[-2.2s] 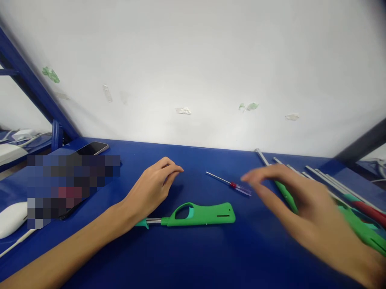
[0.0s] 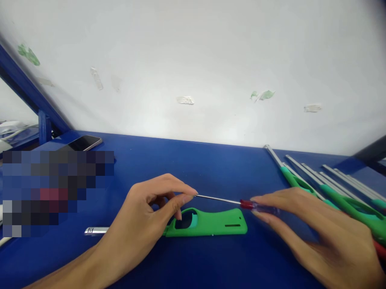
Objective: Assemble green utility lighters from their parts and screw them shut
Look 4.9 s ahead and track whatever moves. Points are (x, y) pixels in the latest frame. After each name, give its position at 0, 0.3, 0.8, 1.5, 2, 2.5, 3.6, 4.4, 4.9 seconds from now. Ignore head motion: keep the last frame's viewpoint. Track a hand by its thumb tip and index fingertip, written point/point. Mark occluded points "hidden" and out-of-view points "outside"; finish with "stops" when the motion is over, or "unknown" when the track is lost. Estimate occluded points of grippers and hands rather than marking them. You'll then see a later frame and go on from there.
green utility lighter: (194, 223) (194, 223) (194, 223) (218, 217) (217, 219) (216, 220) (215, 220) (218, 225) (217, 223)
small screwdriver with purple and red handle: (243, 204) (253, 210) (296, 219) (321, 208) (296, 205) (284, 201) (289, 216) (291, 219) (292, 229)
tiny silver screw: (196, 195) (198, 201) (216, 216) hidden hidden hidden hidden hidden hidden
left hand: (194, 194)/(199, 202) (195, 199)/(201, 206) (211, 214)/(224, 205) (246, 211)/(274, 190) (241, 215)/(269, 199) (240, 211)/(256, 211) (253, 225)/(254, 233) (263, 232)/(254, 237) (261, 224)/(258, 229)
right hand: (263, 215)/(257, 205) (274, 221)/(267, 214) (320, 218)/(314, 215) (326, 206)/(323, 206) (300, 198)/(290, 201) (281, 196)/(277, 202) (287, 200)/(290, 194) (299, 203)/(287, 197) (292, 209)/(306, 208)

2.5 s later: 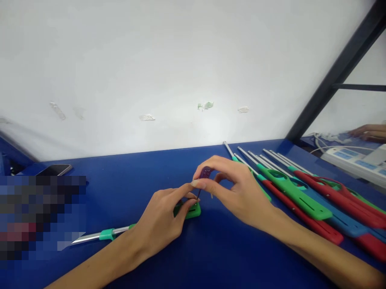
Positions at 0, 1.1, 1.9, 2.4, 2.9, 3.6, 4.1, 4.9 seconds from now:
small screwdriver with purple and red handle: (202, 183) (195, 191) (196, 193) (197, 199) (194, 196) (197, 197) stops
left hand: (191, 199)/(201, 196) (199, 206)/(202, 212) (202, 208)/(200, 215) (202, 204)/(204, 209) (199, 204)/(199, 214) (199, 205)/(201, 213) stops
right hand: (194, 180)/(194, 184) (194, 182)/(188, 177) (201, 181)/(186, 179) (200, 186)/(194, 183) (196, 191)/(184, 184) (201, 185)/(186, 182) (201, 186)/(181, 176) (200, 189)/(183, 174)

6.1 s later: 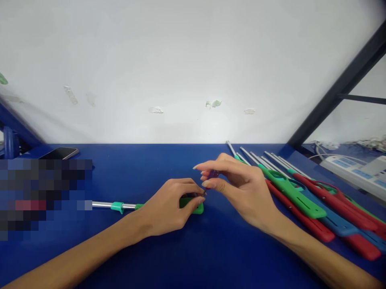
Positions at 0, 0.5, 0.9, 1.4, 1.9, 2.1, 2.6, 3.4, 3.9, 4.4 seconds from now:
green utility lighter: (182, 203) (183, 204) (183, 204) (185, 207) (155, 203) (153, 201) (167, 205) (185, 171) (187, 175) (190, 175)
small screwdriver with purple and red handle: (208, 184) (209, 185) (208, 184) (211, 176) (232, 163) (225, 172) (214, 178) (217, 188) stops
left hand: (203, 198)/(205, 204) (203, 198)/(206, 203) (203, 199)/(206, 204) (204, 204)/(207, 205) (202, 206)/(207, 203) (204, 205)/(209, 201) (174, 211)/(184, 199) (163, 180)/(165, 174) (164, 178)/(168, 168) (167, 180)/(170, 171)
right hand: (205, 179)/(198, 166) (205, 182)/(199, 169) (206, 179)/(198, 167) (214, 166)/(212, 158) (236, 143)/(234, 139) (218, 155)/(214, 153) (205, 174)/(200, 169) (211, 170)/(202, 166) (212, 165)/(209, 178) (208, 170)/(207, 175)

